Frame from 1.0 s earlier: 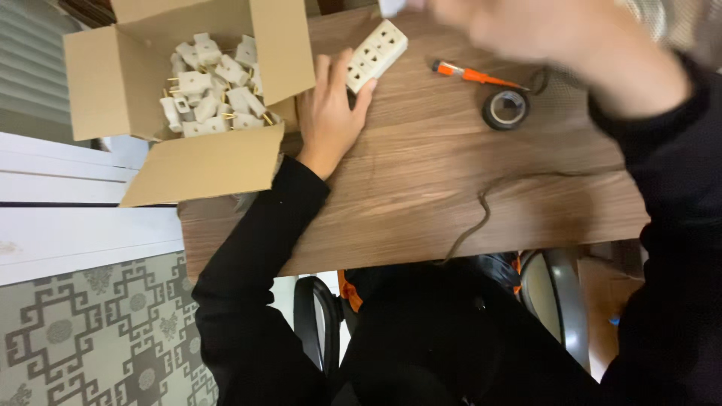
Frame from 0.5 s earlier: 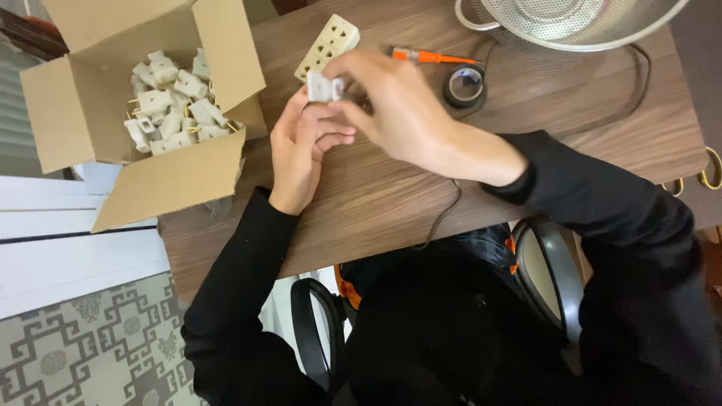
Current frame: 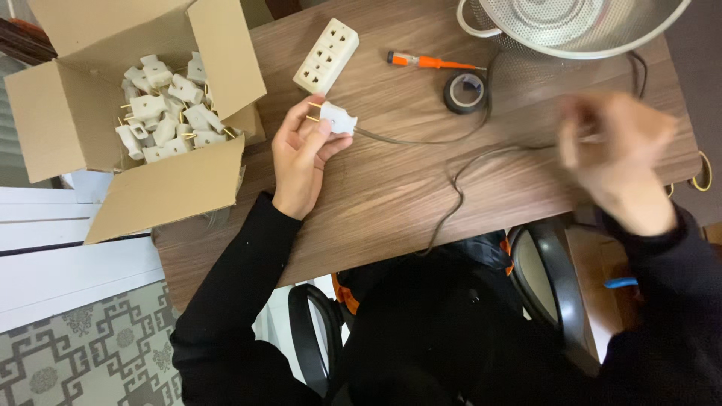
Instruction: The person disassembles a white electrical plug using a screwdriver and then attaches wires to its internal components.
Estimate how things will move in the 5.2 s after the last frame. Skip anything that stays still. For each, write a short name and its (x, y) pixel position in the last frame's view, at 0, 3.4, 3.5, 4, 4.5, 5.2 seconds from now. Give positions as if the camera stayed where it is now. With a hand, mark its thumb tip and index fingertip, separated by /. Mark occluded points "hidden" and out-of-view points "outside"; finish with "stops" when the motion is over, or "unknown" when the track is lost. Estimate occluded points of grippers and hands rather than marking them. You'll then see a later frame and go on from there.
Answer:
orange screwdriver: (429, 62) (407, 75) (404, 83) (393, 90) stops
white plug body: (337, 118) (376, 123) (376, 125) (372, 120) stops
brown electrical cord: (417, 142) (438, 153) (438, 153) (435, 148) stops
left hand: (329, 123)/(325, 100) (375, 136)/(370, 109) (375, 135)/(370, 110) (370, 133)/(363, 111) stops
right hand: (577, 103)/(567, 105) (403, 75)/(410, 69) (400, 80)/(407, 70) (392, 86)/(396, 76) (384, 86)/(396, 77) (382, 86)/(395, 76)

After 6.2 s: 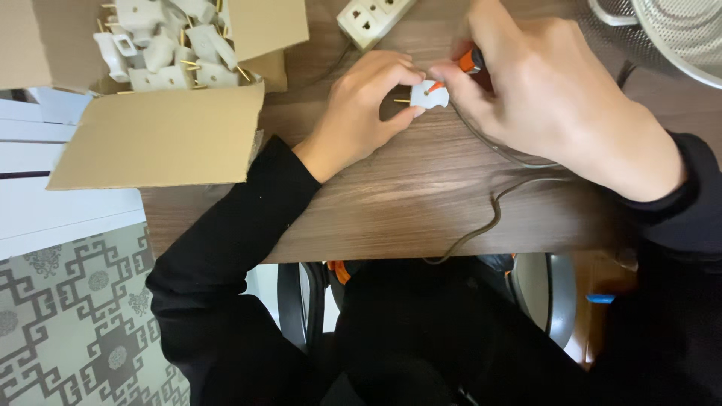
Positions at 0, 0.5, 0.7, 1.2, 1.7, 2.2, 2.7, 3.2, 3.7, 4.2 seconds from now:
orange screwdriver: (457, 70) (472, 59) (582, 25) outside outside outside outside outside outside outside
white plug body: (429, 95) (432, 88) (459, 66) outside outside outside outside outside outside outside
brown electrical cord: (500, 151) (500, 145) (539, 156) (505, 60) (479, 43) (468, 69) (460, 67) (454, 58) (454, 68) (450, 72)
small metal screw: (426, 92) (429, 85) (455, 62) outside outside outside outside outside outside outside
left hand: (421, 107)/(418, 85) (422, 105)/(427, 75) (444, 86)/(464, 34) outside outside outside outside outside outside outside
right hand: (441, 68)/(477, 49) (463, 52)/(492, 28) (577, 0)/outside outside outside outside outside outside outside outside

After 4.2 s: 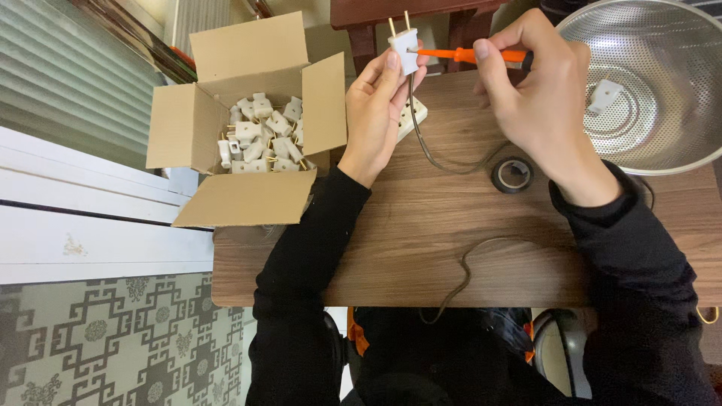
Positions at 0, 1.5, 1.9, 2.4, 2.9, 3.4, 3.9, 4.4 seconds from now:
white plug body: (406, 51) (410, 58) (416, 58) (420, 60) stops
small metal screw: (410, 50) (415, 56) (420, 56) (423, 58) stops
left hand: (394, 58)/(408, 47) (402, 61)/(415, 53) (406, 61)/(419, 51) (409, 65)/(421, 56) stops
right hand: (482, 38)/(496, 56) (476, 61)/(486, 59) (482, 60)/(501, 59) (490, 50)/(501, 48) (483, 62)/(500, 54) (479, 68)/(492, 53) (489, 72)/(499, 44) (491, 55)/(502, 47)

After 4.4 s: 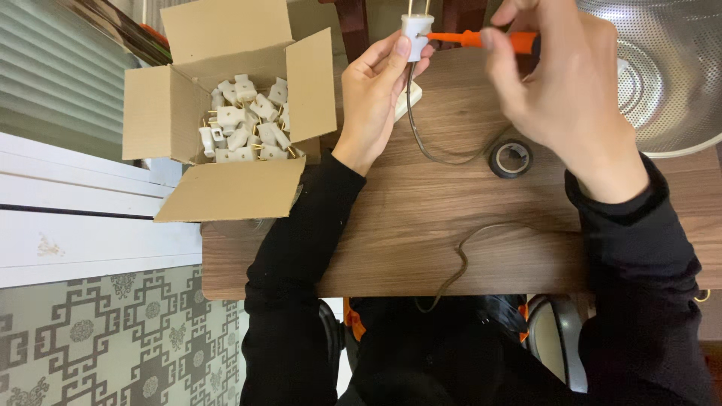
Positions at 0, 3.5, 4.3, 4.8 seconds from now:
orange screwdriver: (484, 41) (530, 81) (485, 119) (458, 141)
white plug body: (416, 37) (433, 139) (423, 113) (417, 136)
brown electrical cord: (428, 155) (447, 215) (444, 208) (442, 220)
small metal screw: (421, 35) (463, 150) (463, 150) hidden
left hand: (405, 43)/(414, 28) (430, 134)/(432, 133) (426, 124)/(423, 95) (424, 155)/(420, 124)
right hand: (493, 29)/(505, 20) (537, 74)/(555, 92) unknown

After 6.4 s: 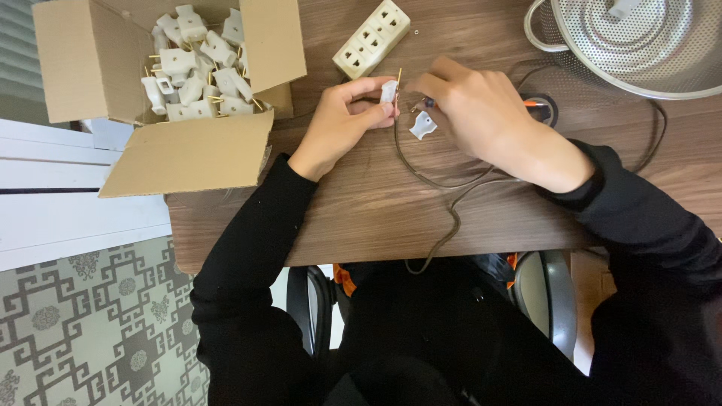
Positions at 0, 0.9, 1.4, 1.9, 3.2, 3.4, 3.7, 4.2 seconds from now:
orange screwdriver: (528, 104) (522, 96) (433, 97) (437, 95) (473, 88) (468, 94) (464, 94) (461, 94)
brass plug pin: (398, 79) hidden hidden hidden (377, 94) stops
left hand: (393, 107)/(400, 82) (385, 106)/(392, 87) (398, 103)/(398, 85) (404, 112)/(410, 95) (381, 103)/(386, 97) stops
right hand: (432, 110)/(411, 88) (421, 100)/(427, 93) (429, 95)/(409, 90) (408, 89)/(405, 88) (479, 80)/(477, 80) (472, 82)/(469, 85) (467, 84)/(466, 85) (466, 86)/(463, 87)

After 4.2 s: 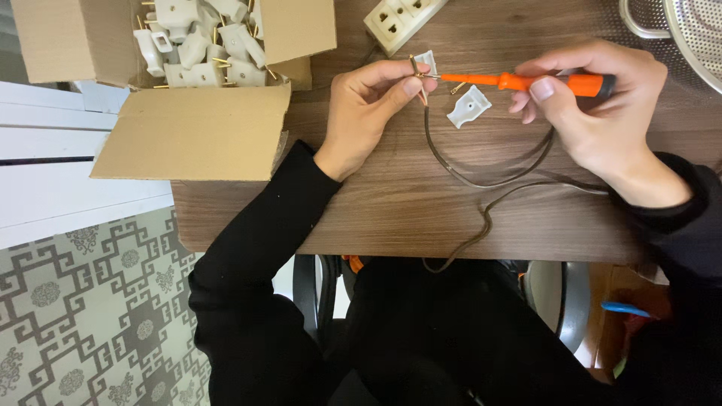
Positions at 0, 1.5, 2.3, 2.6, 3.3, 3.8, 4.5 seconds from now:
orange screwdriver: (522, 82) (516, 83) (521, 76) (517, 77) (530, 71) (521, 79) (467, 108)
brass plug pin: (414, 68) (417, 68) (421, 67) (422, 65) (434, 73) (437, 84) (420, 75)
left hand: (418, 82)/(427, 71) (420, 80)/(427, 73) (421, 80)/(428, 73) (422, 79)/(431, 70) (431, 89)/(435, 81) (428, 95)/(436, 91) (422, 89)/(431, 84)
right hand: (531, 73)/(525, 72) (524, 84)/(545, 58) (540, 70)/(549, 57) (528, 75)/(547, 62) (535, 69)/(559, 64) (517, 75)/(532, 71) (442, 111)/(439, 99)

